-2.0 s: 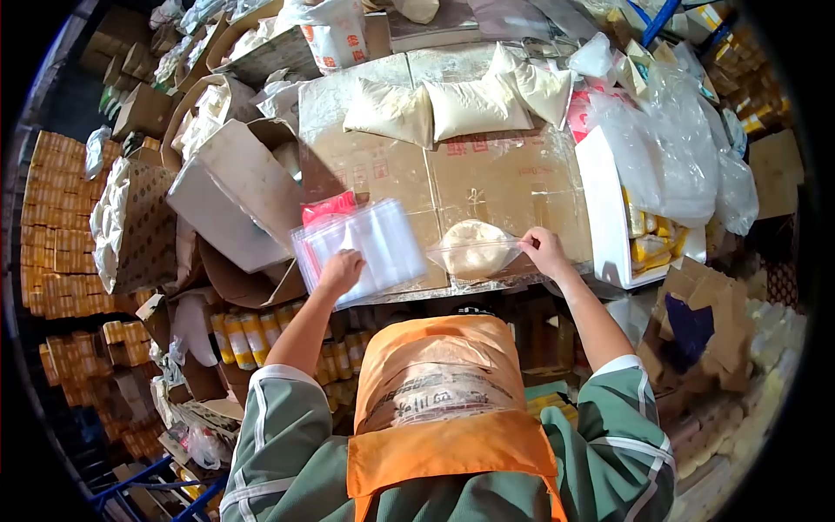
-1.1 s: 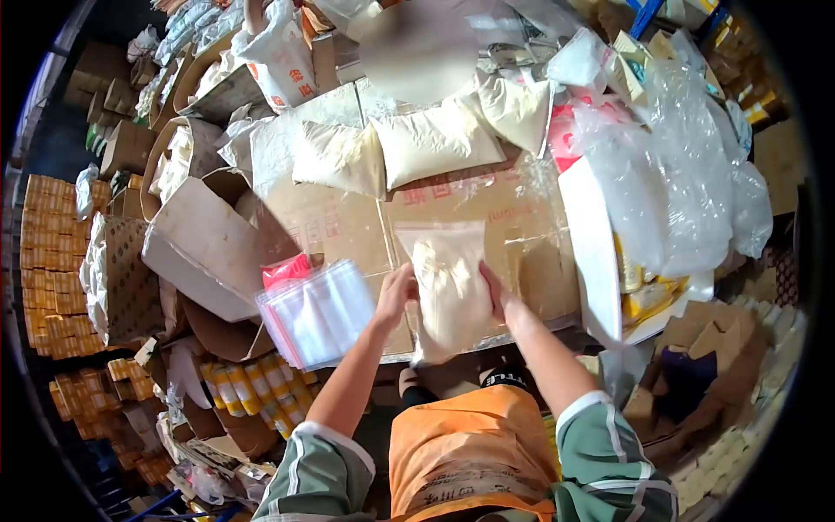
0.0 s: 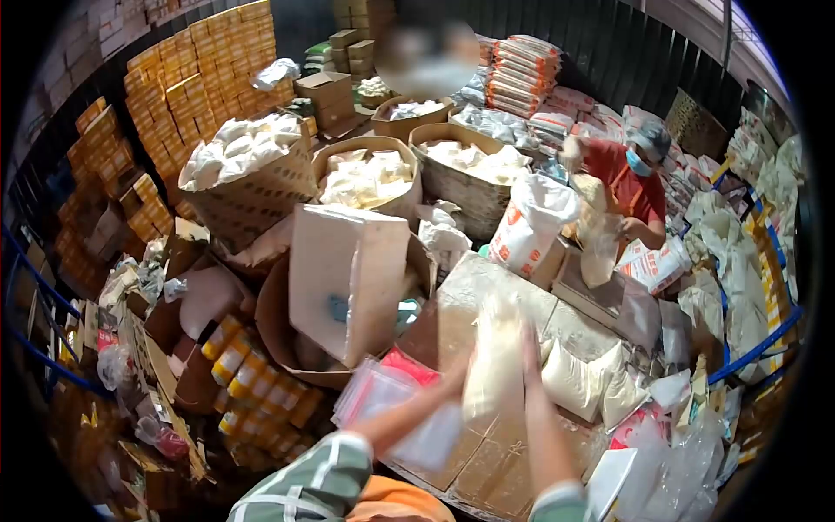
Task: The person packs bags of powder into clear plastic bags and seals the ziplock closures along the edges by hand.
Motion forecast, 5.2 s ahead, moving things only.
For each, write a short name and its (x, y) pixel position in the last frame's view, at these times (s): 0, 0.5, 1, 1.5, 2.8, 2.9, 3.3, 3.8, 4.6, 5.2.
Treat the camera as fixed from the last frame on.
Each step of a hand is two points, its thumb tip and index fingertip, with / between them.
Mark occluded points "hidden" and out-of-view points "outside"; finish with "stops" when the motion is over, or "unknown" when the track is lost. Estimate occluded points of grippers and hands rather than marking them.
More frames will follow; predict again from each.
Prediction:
clear ziplock bag with red seal line: hidden hidden (407, 415) (410, 415) outside outside outside outside outside outside
left hand: (474, 342)/(492, 341) (326, 353)/(338, 355) (381, 414)/(380, 391) (370, 399)/(367, 386) outside outside (392, 519)/outside (345, 517)/(346, 518) outside outside
right hand: (524, 325)/(514, 314) (352, 304)/(349, 295) (430, 477)/(430, 477) (455, 507)/(450, 506) outside outside outside (330, 519)/(342, 511) outside outside

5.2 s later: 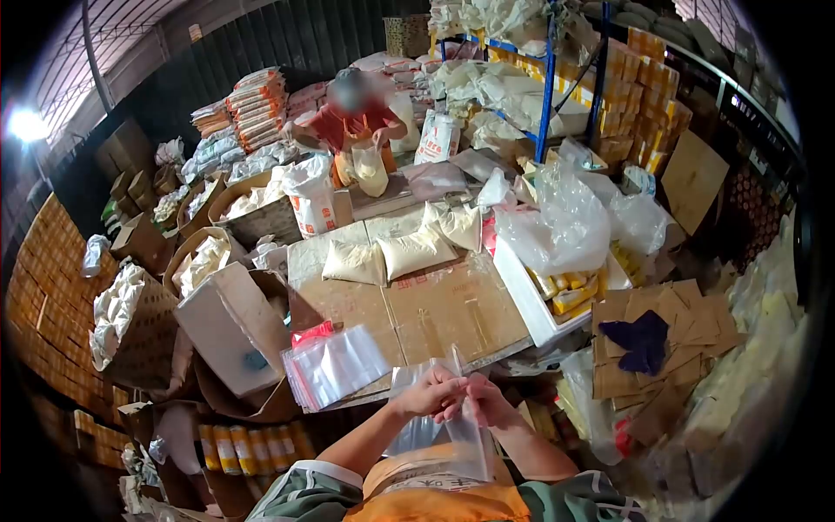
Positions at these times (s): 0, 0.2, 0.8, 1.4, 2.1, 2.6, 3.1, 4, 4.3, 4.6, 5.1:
clear ziplock bag with red seal line: (437, 420) (473, 420) (451, 342) (393, 339) (410, 312) (434, 257) (373, 331) (407, 295) (393, 277) (369, 319) (400, 321)
left hand: (462, 377)/(450, 406) (477, 367)/(481, 392) (424, 359)/(427, 347) (373, 349)/(378, 347) (376, 322)/(379, 321) (398, 285)/(399, 279) (402, 330)/(403, 317) (398, 327)/(405, 329) (378, 310)/(388, 313) (362, 341)/(370, 342) (401, 339)/(416, 342)
right hand: (473, 381)/(460, 411) (489, 373)/(470, 384) (427, 363)/(423, 357) (415, 346)/(417, 334) (429, 307)/(436, 300) (428, 271)/(422, 267) (416, 353)/(411, 349) (408, 272)/(413, 280) (387, 300)/(384, 301) (387, 230)/(386, 225) (410, 275)/(405, 263)

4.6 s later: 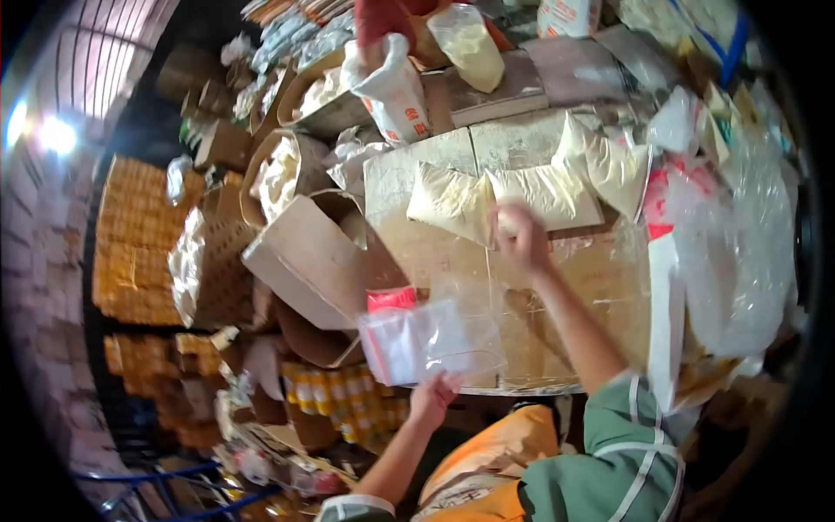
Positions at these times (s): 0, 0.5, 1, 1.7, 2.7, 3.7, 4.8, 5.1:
clear ziplock bag with red seal line: (453, 335) (489, 365) (460, 346) (466, 300) (476, 285) (494, 274) (480, 293) (503, 286)
clear bag of cream powder: (543, 197) (539, 212) (557, 305) (540, 327) (548, 344) (547, 352) (532, 348) (537, 346)
left hand: (435, 373)/(446, 371) (476, 414)/(496, 411) (424, 366)/(448, 361) (478, 352)/(467, 351) (479, 322)/(476, 318) (539, 309)/(536, 307) (490, 343)/(493, 332) (488, 342)/(482, 339)
right hand: (493, 230)/(493, 213) (528, 242)/(525, 221) (569, 316)/(569, 306) (535, 347)/(551, 310) (552, 333)/(557, 317) (534, 336)/(535, 330) (520, 302)/(519, 300) (553, 316)/(553, 314)

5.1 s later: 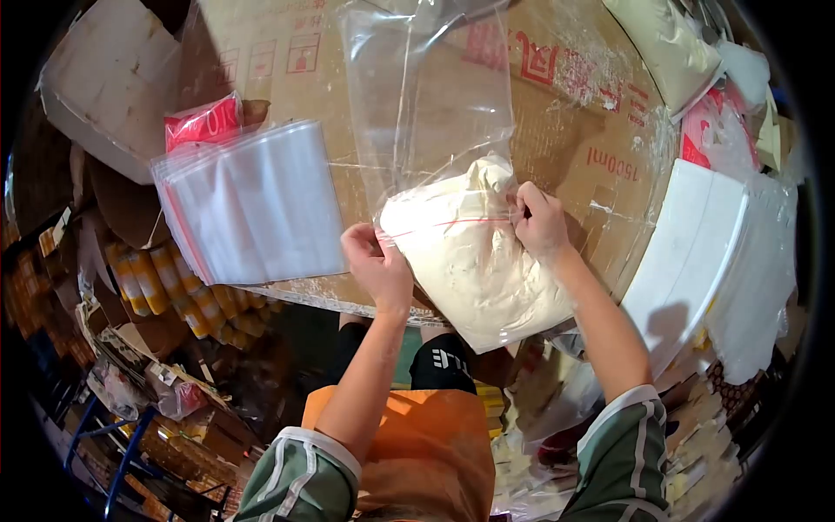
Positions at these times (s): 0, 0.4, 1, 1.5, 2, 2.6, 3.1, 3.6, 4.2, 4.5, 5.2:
clear ziplock bag with red seal line: (431, 117) (513, 139) (545, 107) (538, 115) (543, 124) (506, 157) (494, 170) (471, 210) (521, 169) (492, 271) (497, 315)
clear bag of cream powder: (476, 254) (537, 252) (528, 219) (514, 220) (518, 224) (501, 243) (498, 263) (448, 289) (473, 257) (488, 311) (488, 339)
left hand: (380, 230)/(368, 222) (521, 230)/(510, 220) (508, 165)/(486, 132) (508, 163)/(439, 95) (507, 140)/(491, 130) (445, 235)/(444, 230) (458, 236)/(483, 227) (402, 256)/(409, 235) (434, 224)/(435, 217) (463, 307)/(474, 275) (455, 361)/(465, 312)
right hand: (520, 207)/(524, 205) (549, 202)/(535, 206) (578, 177)/(559, 165) (555, 172)/(538, 165) (569, 181)/(546, 171) (558, 212)/(536, 215) (545, 224)/(511, 220) (478, 264)/(482, 256) (490, 253)/(480, 246) (477, 296)/(474, 285) (539, 324)/(531, 321)

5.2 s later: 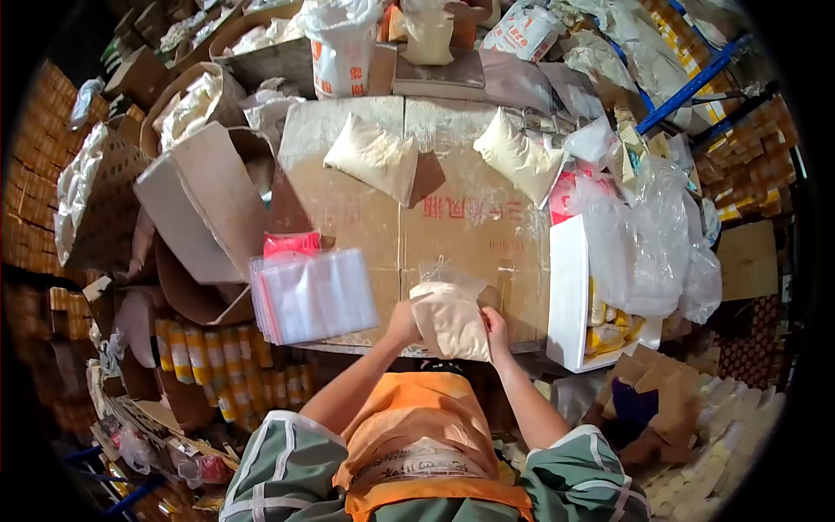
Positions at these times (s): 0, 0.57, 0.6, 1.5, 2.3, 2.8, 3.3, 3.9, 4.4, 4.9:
clear ziplock bag with red seal line: (450, 307) (453, 296) (454, 292) (450, 287) (447, 290) (446, 291) (448, 305) (440, 298) (450, 299) (445, 311)
clear bag of cream powder: (450, 320) (443, 314) (445, 310) (450, 288) (450, 286) (452, 286) (451, 304) (434, 296) (443, 296) (445, 306)
left hand: (435, 319)/(435, 301) (434, 298)/(428, 300) (434, 299)/(429, 301) (424, 279)/(421, 281) (430, 278)/(425, 277) (425, 298)/(422, 299) (408, 303)/(408, 302) (452, 306)/(455, 296) (469, 310)/(471, 290) (408, 330)/(406, 317)
right hand: (475, 315)/(472, 316) (459, 320)/(449, 319) (465, 317)/(454, 316) (485, 276)/(481, 286) (458, 285)/(460, 282) (450, 288)/(449, 285) (486, 285)/(486, 287) (482, 281)/(480, 283) (477, 318)/(469, 307) (485, 312)/(482, 304)

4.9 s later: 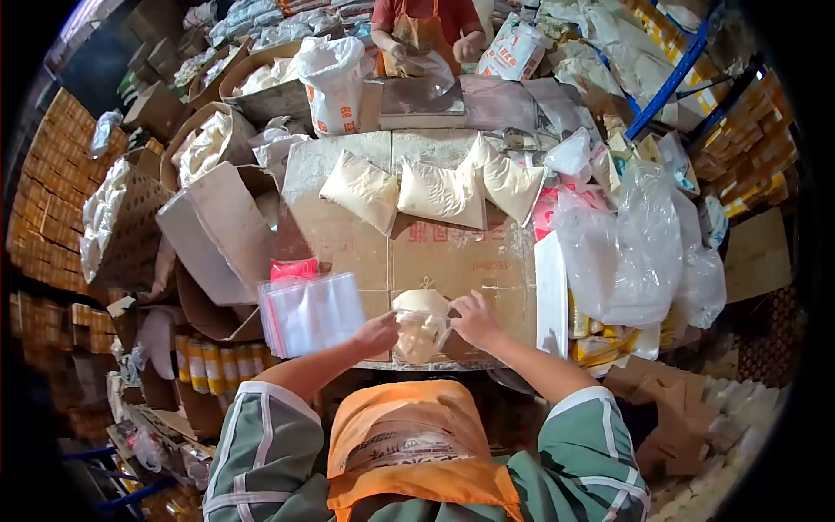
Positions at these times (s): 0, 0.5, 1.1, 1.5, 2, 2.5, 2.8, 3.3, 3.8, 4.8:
clear ziplock bag with red seal line: (421, 326) (421, 330) (421, 315) (423, 317) (404, 327) (413, 324) (416, 326) (406, 321) (415, 315) (405, 315)
clear bag of cream powder: (421, 322) (423, 324) (419, 311) (418, 312) (404, 327) (412, 323) (414, 325) (403, 319) (418, 319) (405, 315)
left hand: (390, 344)/(389, 332) (388, 338)/(385, 338) (402, 342)/(401, 338) (400, 345)/(402, 345) (367, 338)/(365, 335) (414, 339)/(415, 312) (409, 330)/(406, 324) (434, 320)/(424, 306) (417, 290)/(414, 297) (422, 309)/(416, 311)
right hand: (456, 327)/(453, 320) (446, 337)/(448, 334) (451, 314)/(455, 309) (466, 324)/(470, 321) (446, 326)/(451, 323) (446, 318)/(453, 318) (442, 322)/(442, 317) (438, 312)/(441, 314) (437, 304)/(436, 303) (448, 298)/(444, 306)

